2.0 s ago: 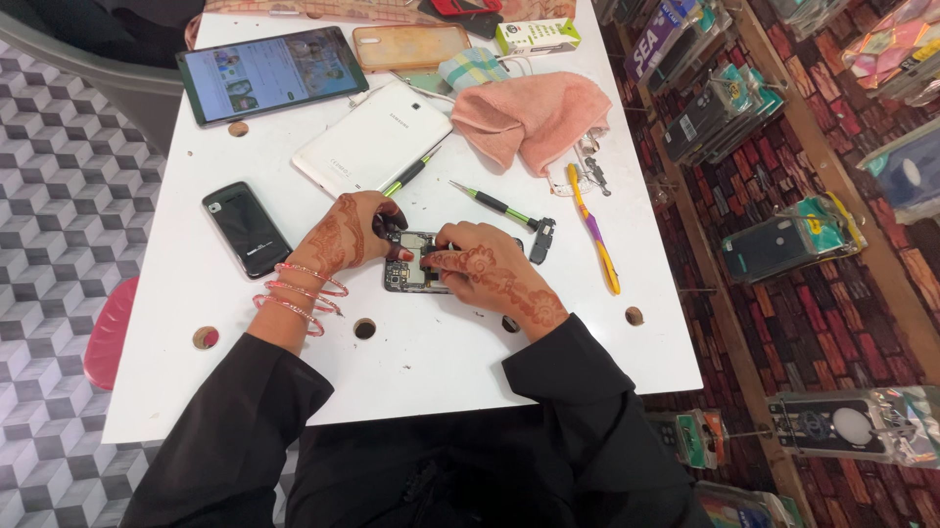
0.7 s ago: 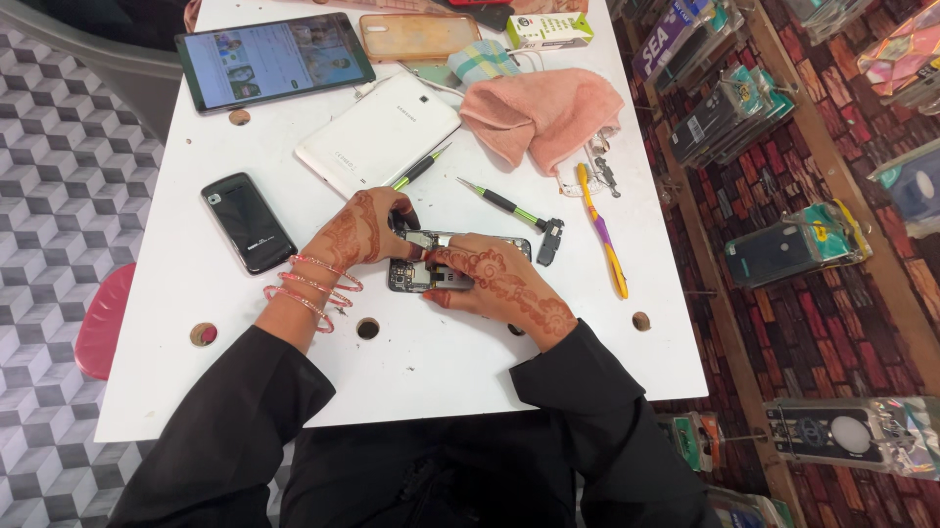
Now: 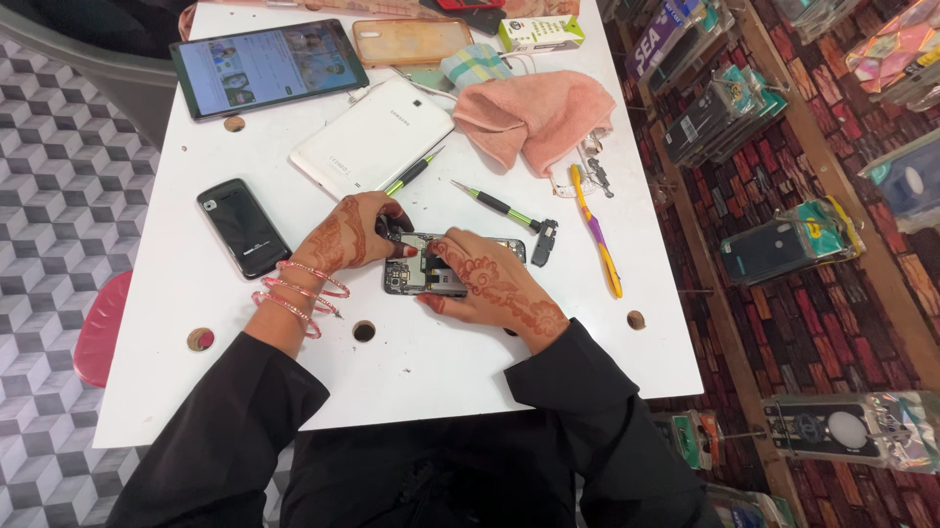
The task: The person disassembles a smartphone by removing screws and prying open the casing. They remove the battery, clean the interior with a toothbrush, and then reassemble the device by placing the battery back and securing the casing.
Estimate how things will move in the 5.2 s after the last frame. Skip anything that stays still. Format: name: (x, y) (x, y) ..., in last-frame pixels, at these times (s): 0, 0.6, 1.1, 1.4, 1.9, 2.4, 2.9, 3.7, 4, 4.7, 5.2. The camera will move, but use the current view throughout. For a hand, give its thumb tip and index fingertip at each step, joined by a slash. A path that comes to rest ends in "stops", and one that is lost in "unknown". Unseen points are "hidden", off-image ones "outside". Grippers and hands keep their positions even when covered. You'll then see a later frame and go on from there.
left hand: (411, 255)/(400, 227) (410, 254)/(397, 222) (408, 254)/(395, 229) (405, 255)/(395, 229) (407, 254)/(392, 224) (409, 254)/(394, 226) (410, 249)/(396, 223) (410, 248)/(399, 226) (409, 248)/(398, 224) (411, 250)/(398, 229) (415, 236)/(389, 229)
right hand: (422, 301)/(430, 256) (421, 301)/(425, 276) (413, 303)/(422, 282) (415, 302)/(430, 236) (418, 301)/(425, 252) (418, 303)/(427, 259) (417, 301)/(421, 255) (410, 299)/(429, 262) stops

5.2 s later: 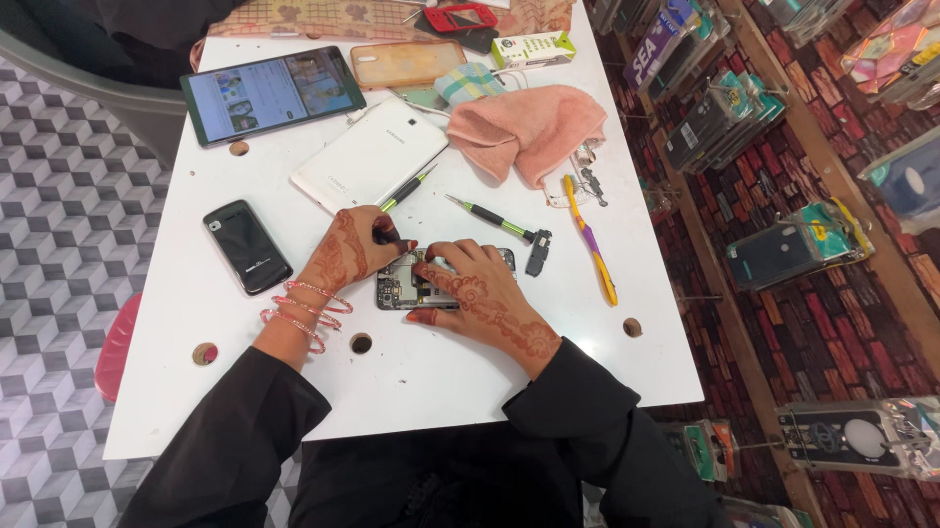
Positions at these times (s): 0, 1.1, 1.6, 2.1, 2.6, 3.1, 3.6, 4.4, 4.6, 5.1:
opened smartphone with exposed battery: (445, 277) (436, 279) (436, 279) (436, 279) (436, 279) (432, 281) (421, 282) (409, 291) stops
small black speaker module: (538, 254) hidden hidden hidden (539, 218) (484, 264) (481, 272) (467, 284) stops
left hand: (409, 248)/(384, 241) (412, 225)/(391, 226) (385, 195)/(368, 199) (386, 220)/(371, 203) (413, 221)/(386, 206) (446, 316)/(449, 259) (432, 318)/(442, 255) (438, 296)/(433, 240) (397, 211)/(385, 204) (395, 223)/(395, 212)
right hand: (411, 325)/(418, 275) (518, 217)/(504, 200) (540, 231)/(543, 207) (540, 253)/(542, 213) (544, 214)/(543, 190) (496, 234)/(487, 223) (490, 240)/(479, 231) (470, 260)/(460, 241) (470, 260)/(462, 242) (459, 280)/(450, 248)

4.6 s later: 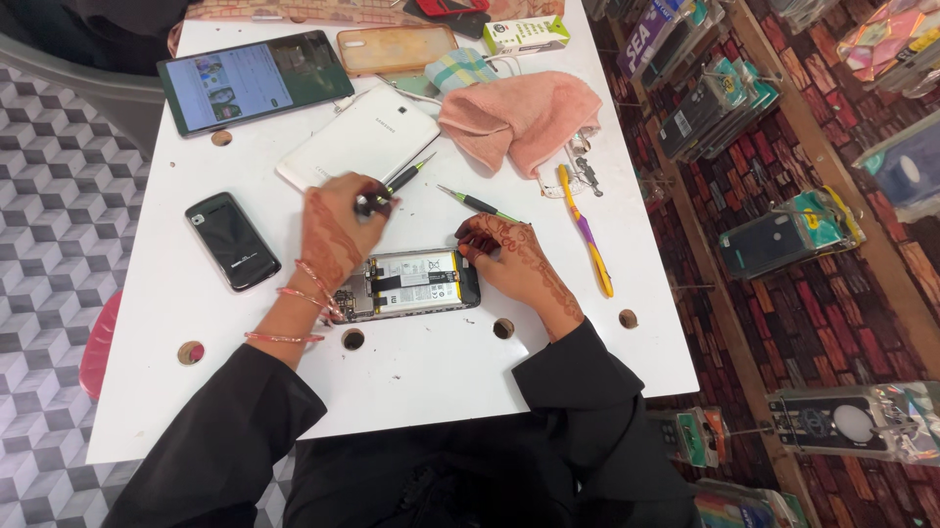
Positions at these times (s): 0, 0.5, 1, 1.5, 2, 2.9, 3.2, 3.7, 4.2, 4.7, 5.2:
opened smartphone with exposed battery: (407, 285) (406, 285) (409, 285) (407, 287) (407, 287) (407, 287) (407, 287) (402, 287) (385, 267) stops
small black speaker module: (467, 279) (467, 277) (470, 280) (469, 284) (469, 284) (469, 284) (469, 284) (467, 285) (450, 258) stops
left hand: (395, 203)/(382, 196) (393, 216)/(392, 205) (395, 218)/(396, 198) (415, 217)/(422, 203) (446, 226)/(444, 222) (443, 224)/(441, 218) (443, 222)/(442, 220) (449, 333)/(463, 279) (438, 297)/(439, 267) stops
right hand: (470, 252)/(461, 234) (458, 273)/(449, 241) (461, 275)/(456, 238) (449, 244)/(451, 221) (462, 231)/(460, 219) (461, 228)/(460, 217) (468, 228)/(456, 217) (476, 205)/(474, 196) (471, 257)/(461, 247) stops

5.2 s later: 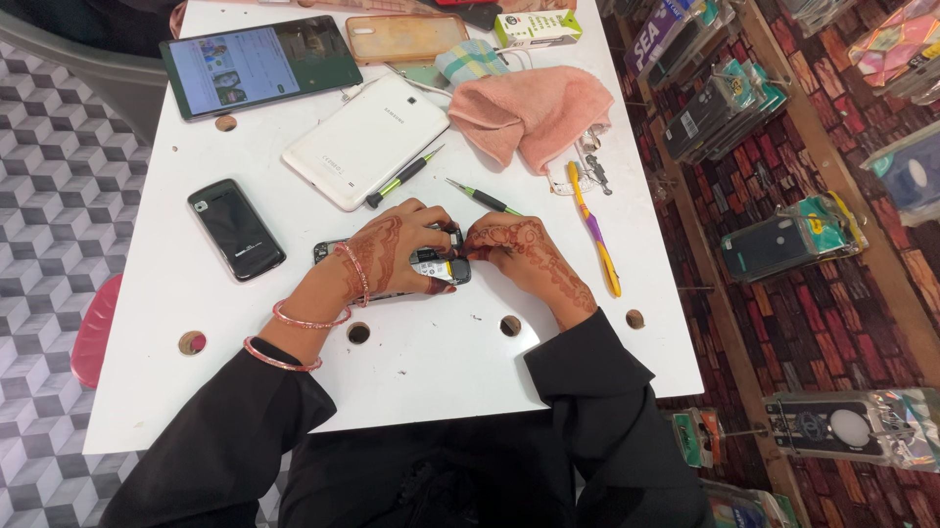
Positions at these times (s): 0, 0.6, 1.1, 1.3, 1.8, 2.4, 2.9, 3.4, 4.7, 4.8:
green and black precision screwdriver: (492, 202) (492, 202) (492, 202) (490, 203) (504, 190) (529, 188) (497, 224) (449, 250) (450, 243) (452, 243)
left hand: (446, 294)/(445, 264) (446, 294)/(444, 261) (445, 295)/(443, 262) (445, 296)/(462, 256) (445, 294)/(462, 265) (448, 294)/(464, 249) (448, 292)/(454, 227) (444, 290)/(458, 204) stops
right hand: (482, 255)/(467, 249) (483, 252)/(470, 247) (489, 251)/(472, 245) (495, 220)/(489, 210) (511, 195)/(525, 191) (509, 200)/(565, 146) (487, 241)/(498, 175) (461, 267)/(457, 224) (473, 251)/(453, 227) (474, 253)/(458, 226)

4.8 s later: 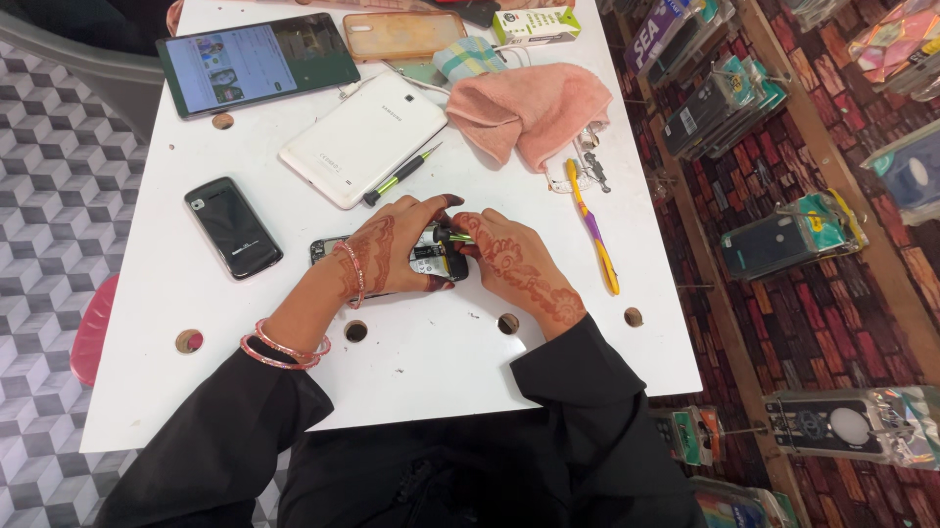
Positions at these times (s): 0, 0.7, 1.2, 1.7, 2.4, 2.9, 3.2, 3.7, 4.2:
green and black precision screwdriver: (451, 241) (515, 198) (495, 206) stops
left hand: (443, 288)/(456, 202) (446, 288)/(457, 200) (446, 289)/(457, 200) (445, 290)/(458, 203) (444, 288)/(457, 202) (446, 290)/(456, 218) (445, 291)/(453, 244) (446, 291)/(454, 246) (447, 290)/(454, 253)
right hand: (473, 250)/(456, 223) (502, 208)/(553, 167) (484, 215)/(520, 181) stops

